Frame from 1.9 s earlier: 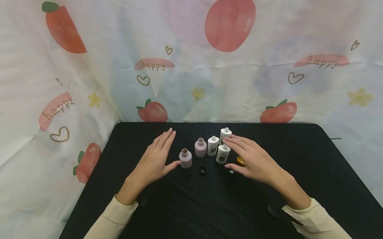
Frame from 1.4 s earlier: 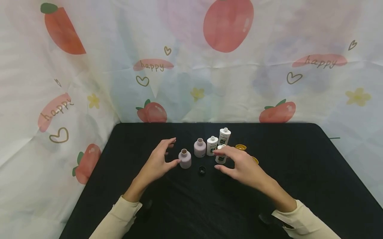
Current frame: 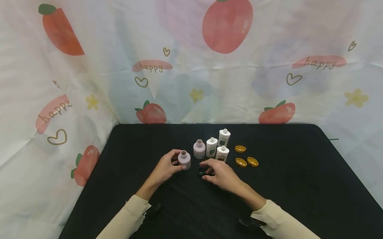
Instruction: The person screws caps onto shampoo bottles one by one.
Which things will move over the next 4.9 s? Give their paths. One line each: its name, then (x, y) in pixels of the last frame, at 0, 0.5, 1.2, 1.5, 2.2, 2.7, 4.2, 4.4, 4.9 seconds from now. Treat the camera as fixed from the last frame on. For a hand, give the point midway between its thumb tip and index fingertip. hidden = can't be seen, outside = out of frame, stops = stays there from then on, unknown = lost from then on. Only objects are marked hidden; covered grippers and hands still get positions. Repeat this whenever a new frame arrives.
pink shampoo bottle: (184, 160) (186, 160) (182, 158) (181, 155) (178, 150) (178, 147) (196, 148) (197, 148) (200, 148)
black bottle cap: (202, 172) (201, 172) (201, 171) (201, 166) (201, 157) (204, 153) (213, 132) (212, 131) (209, 129)
left hand: (191, 159) (193, 160) (190, 157) (188, 154) (186, 149) (185, 146) (202, 147) (203, 147) (206, 147)
right hand: (208, 171) (206, 172) (206, 171) (206, 167) (207, 158) (210, 154) (220, 132) stops

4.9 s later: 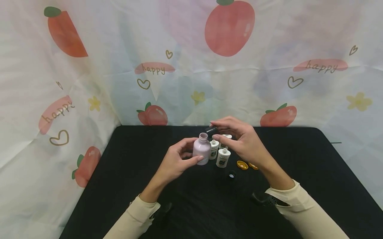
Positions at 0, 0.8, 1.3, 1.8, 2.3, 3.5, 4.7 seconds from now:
black bottle cap: (211, 131) (208, 132) (208, 134) (208, 136) stops
right hand: (220, 132) (217, 132) (216, 135) (215, 137) (216, 136) (212, 138) (212, 139)

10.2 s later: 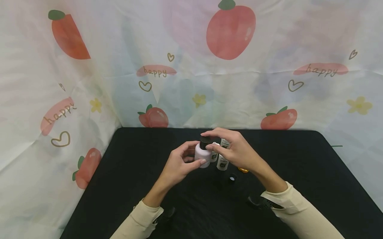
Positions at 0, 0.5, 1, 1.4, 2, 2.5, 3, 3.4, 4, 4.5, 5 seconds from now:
pink shampoo bottle: (203, 154) (206, 154) (205, 154) (205, 154) (204, 155) (204, 154) (203, 153) (203, 155) (201, 157) (198, 156) (191, 158)
black bottle cap: (205, 142) (207, 142) (207, 141) (207, 140) (207, 143) (207, 142) (206, 142) (205, 145) (203, 147) (200, 149) (192, 152)
left hand: (210, 152) (211, 151) (211, 152) (212, 151) (211, 153) (211, 152) (210, 151) (210, 153) (209, 157) (206, 155) (199, 158)
right hand: (212, 142) (213, 140) (213, 141) (212, 140) (212, 144) (212, 142) (211, 142) (211, 144) (210, 148) (206, 150) (198, 152)

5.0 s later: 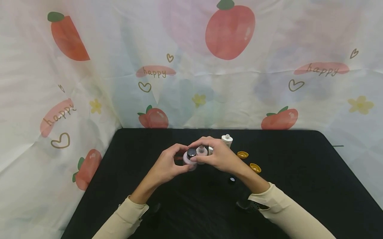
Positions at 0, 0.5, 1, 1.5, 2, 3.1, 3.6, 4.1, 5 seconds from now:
pink shampoo bottle: (190, 159) (184, 162) (180, 165) (177, 166) (175, 170) (170, 176) stops
black bottle cap: (191, 153) (185, 157) (181, 160) (178, 161) (174, 163) (166, 170) stops
left hand: (199, 159) (192, 161) (188, 164) (185, 164) (181, 168) (176, 173) (180, 164) (187, 155) (203, 148)
right hand: (198, 153) (190, 156) (186, 159) (184, 159) (181, 163) (176, 168) (187, 167) (199, 168) (218, 175)

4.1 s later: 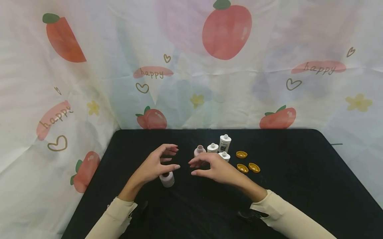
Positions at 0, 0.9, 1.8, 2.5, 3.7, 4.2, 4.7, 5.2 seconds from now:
left hand: (185, 156) (202, 149) (207, 148) (208, 149) (207, 154) stops
right hand: (197, 169) (217, 175) (237, 174) (241, 173) (237, 177) (237, 178) (238, 178) (242, 173)

